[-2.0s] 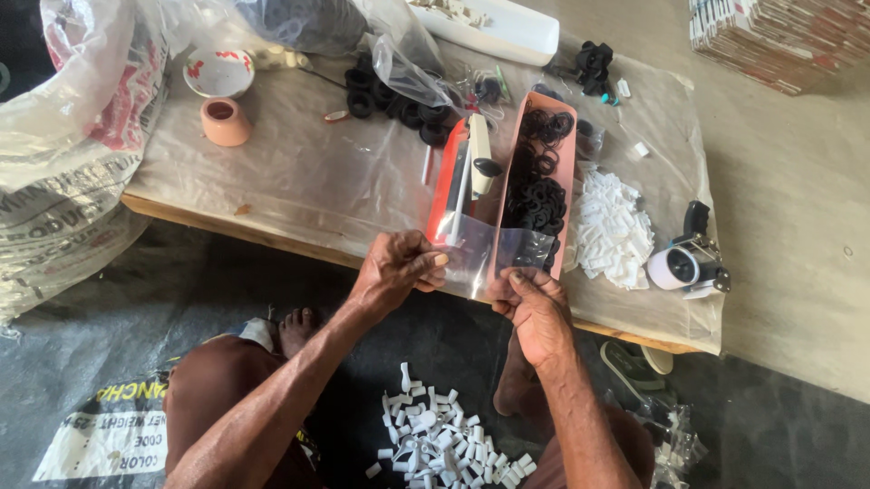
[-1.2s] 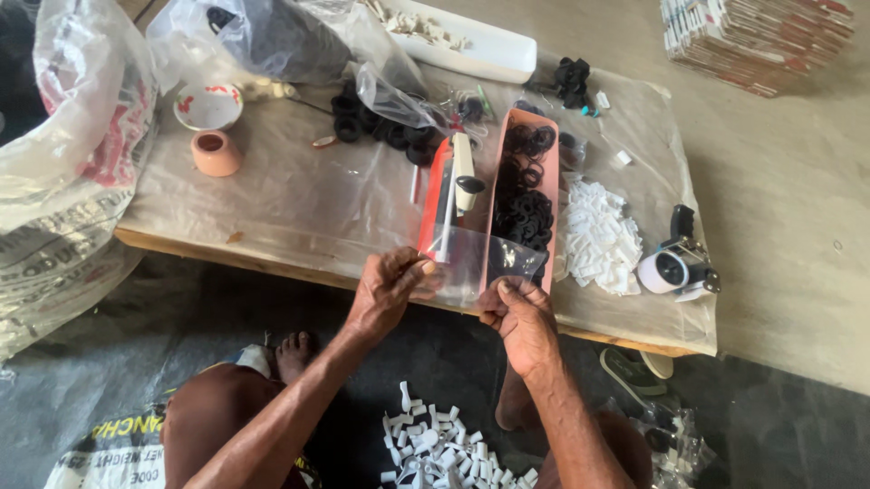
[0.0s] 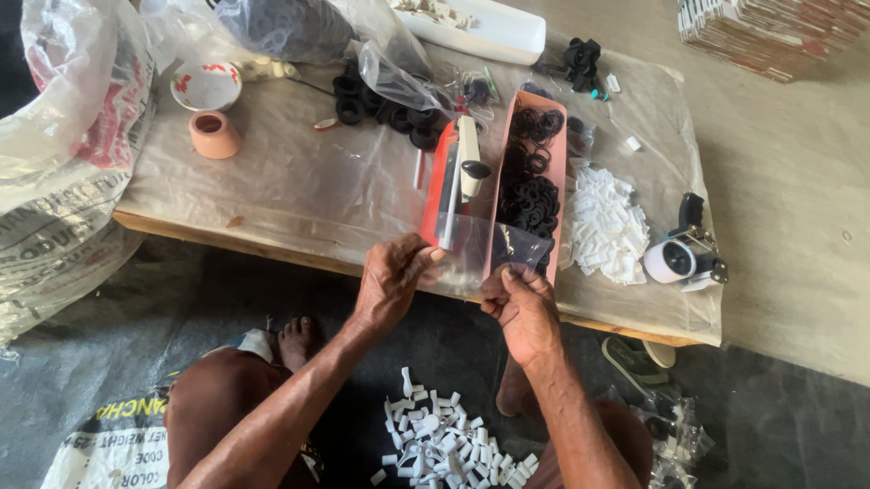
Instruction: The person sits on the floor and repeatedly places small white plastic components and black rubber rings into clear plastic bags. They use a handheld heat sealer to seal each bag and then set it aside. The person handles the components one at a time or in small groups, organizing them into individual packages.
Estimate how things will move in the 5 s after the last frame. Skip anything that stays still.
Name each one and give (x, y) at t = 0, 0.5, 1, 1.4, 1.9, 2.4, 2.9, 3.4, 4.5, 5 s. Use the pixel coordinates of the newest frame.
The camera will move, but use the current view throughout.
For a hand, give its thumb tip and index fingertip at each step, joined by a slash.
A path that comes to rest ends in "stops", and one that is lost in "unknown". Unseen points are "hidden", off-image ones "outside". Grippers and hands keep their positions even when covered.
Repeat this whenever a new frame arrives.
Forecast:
small clear plastic bag: (489, 255) (486, 252) (487, 259) (492, 265) (490, 259) (484, 269) (470, 292) (476, 306) (471, 313) (469, 311)
left hand: (439, 252)/(431, 261) (440, 255)/(434, 253) (446, 250)/(422, 269) (452, 270)/(458, 267) (448, 254)/(433, 262) (455, 258)/(437, 265) (468, 296)/(455, 285) (462, 301)/(469, 294) (468, 294)/(462, 287) (463, 294)/(455, 288)
right hand: (508, 272)/(501, 274) (516, 267)/(509, 269) (504, 271)/(497, 274) (522, 266)/(516, 267) (518, 270)/(512, 272) (502, 273)/(516, 257) (468, 293)/(470, 283) (481, 285)/(484, 279) (478, 287)/(479, 277) (477, 293)/(476, 286)

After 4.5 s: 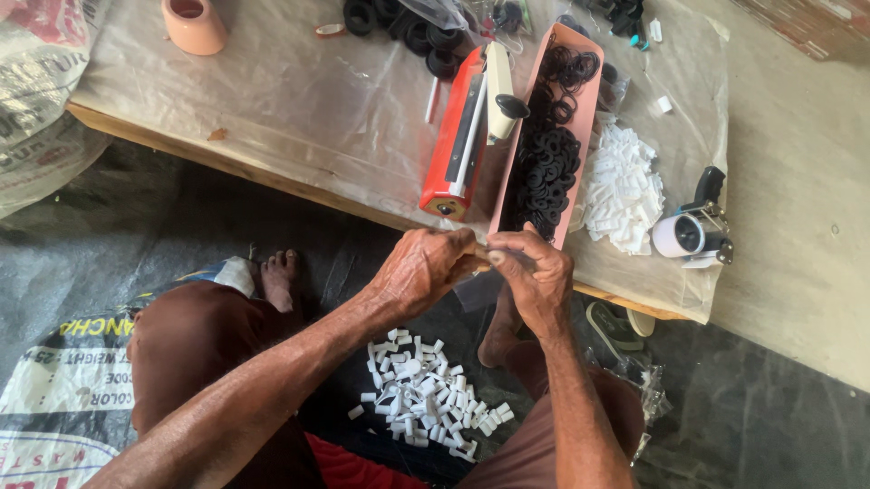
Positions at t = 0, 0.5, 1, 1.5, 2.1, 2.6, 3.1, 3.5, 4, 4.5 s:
small clear plastic bag: (478, 281) (476, 278) (473, 264) (459, 279) (444, 274) (445, 271) (444, 266) (446, 270) (452, 265) (448, 271)
left hand: (481, 261)/(473, 252) (474, 260)/(465, 251) (471, 236)/(470, 233) (471, 251)/(475, 244) (477, 232)/(473, 230) (472, 228)/(471, 222) (474, 226)/(471, 221) (472, 229)/(470, 227) stops
right hand: (490, 254)/(491, 243) (486, 259)/(486, 251) (494, 257)/(490, 252) (471, 281)/(467, 279) (465, 271)/(473, 292) (462, 283)/(456, 279) (459, 276)/(468, 286) (466, 285)/(458, 286) (459, 284)/(476, 291) (455, 284)/(458, 286)

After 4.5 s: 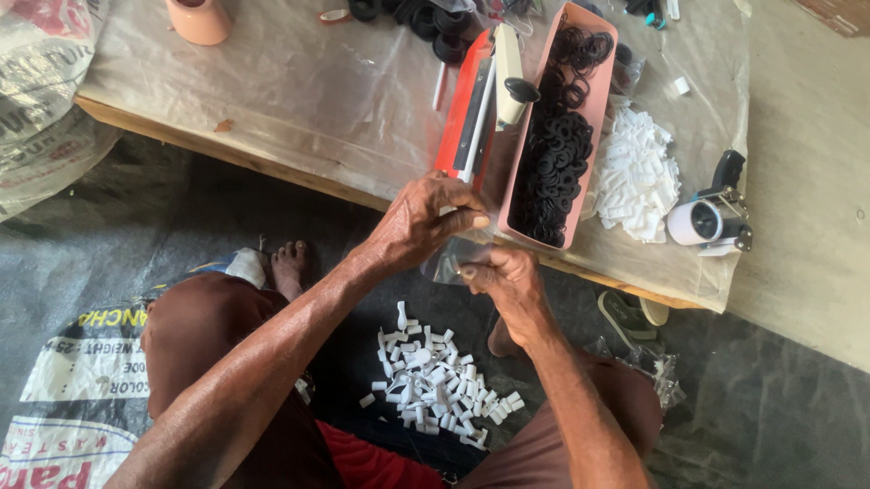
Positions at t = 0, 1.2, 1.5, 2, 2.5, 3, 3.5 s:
small clear plastic bag: (457, 258) (458, 258) (459, 257) (474, 232) (514, 232) (506, 235) (500, 238)
left hand: (485, 220)/(481, 216) (487, 223)/(482, 221) (486, 223)/(485, 220) (468, 197)/(453, 204) (490, 239)/(484, 247) (485, 245)/(477, 244) (480, 239)/(479, 240)
right hand: (463, 271)/(467, 273) (463, 262)/(467, 267) (465, 262)/(472, 276) (476, 257)/(498, 282) (475, 259)/(479, 264) (480, 258)/(486, 264) (485, 251)/(493, 268)

